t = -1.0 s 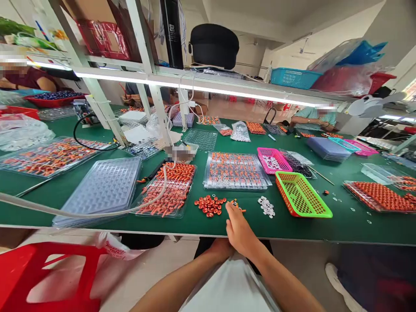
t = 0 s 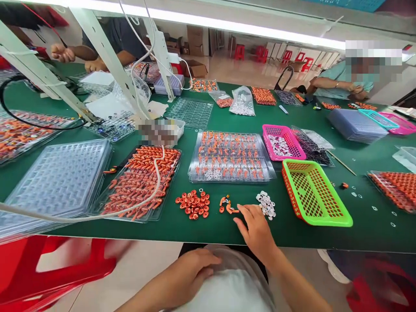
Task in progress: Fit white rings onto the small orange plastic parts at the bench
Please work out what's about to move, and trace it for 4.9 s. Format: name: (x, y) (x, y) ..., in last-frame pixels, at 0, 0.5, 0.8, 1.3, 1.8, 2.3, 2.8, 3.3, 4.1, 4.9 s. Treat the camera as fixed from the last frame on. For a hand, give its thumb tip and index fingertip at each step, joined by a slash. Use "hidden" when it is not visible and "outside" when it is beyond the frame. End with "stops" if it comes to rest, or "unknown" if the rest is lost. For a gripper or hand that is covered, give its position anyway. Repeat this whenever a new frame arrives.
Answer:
small curved orange plastic part: (232, 210) (244, 213) (244, 211) (255, 202) (251, 207) (250, 216) (250, 218) (246, 212) (245, 210) (249, 226)
right hand: (240, 217)/(237, 208) (251, 214)/(245, 215) (251, 211)/(245, 213) (264, 204)/(258, 206) (262, 207)/(256, 210) (259, 214)/(253, 216) (259, 218)/(253, 217) (257, 218)/(252, 207) (247, 212)/(246, 209) (251, 222)/(250, 226)

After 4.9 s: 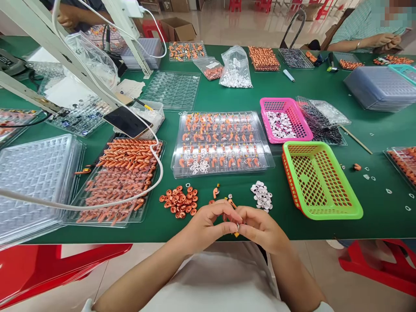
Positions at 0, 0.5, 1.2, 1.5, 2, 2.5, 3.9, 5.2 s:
small curved orange plastic part: (237, 231) (236, 242) (235, 240) (232, 239) (231, 236) (231, 232) (233, 237) (234, 234)
left hand: (239, 226)/(241, 224) (239, 237)/(234, 236) (235, 233)/(232, 235) (231, 231)/(230, 235) (230, 232)/(229, 234) (227, 227)/(226, 230) (236, 232)/(236, 231) (235, 227)/(236, 226)
right hand: (239, 227)/(239, 231) (235, 239)/(238, 236) (235, 238)/(238, 235) (232, 237)/(237, 237) (234, 237)/(235, 238) (236, 234)/(235, 236) (236, 232)/(237, 233) (236, 227)/(237, 229)

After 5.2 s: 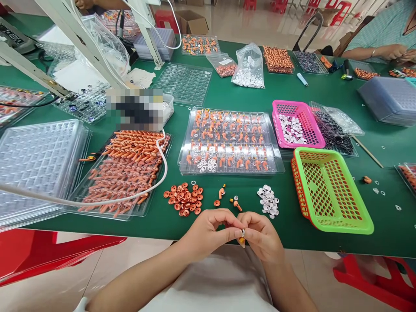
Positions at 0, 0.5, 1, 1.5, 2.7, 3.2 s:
small curved orange plastic part: (242, 239) (243, 242) (243, 240) (243, 238) (242, 231) (241, 230)
left hand: (243, 232)/(244, 231) (243, 234)/(245, 234) (244, 232)/(245, 234) (242, 230)/(243, 235) (235, 231)/(241, 233) (234, 229)/(240, 232)

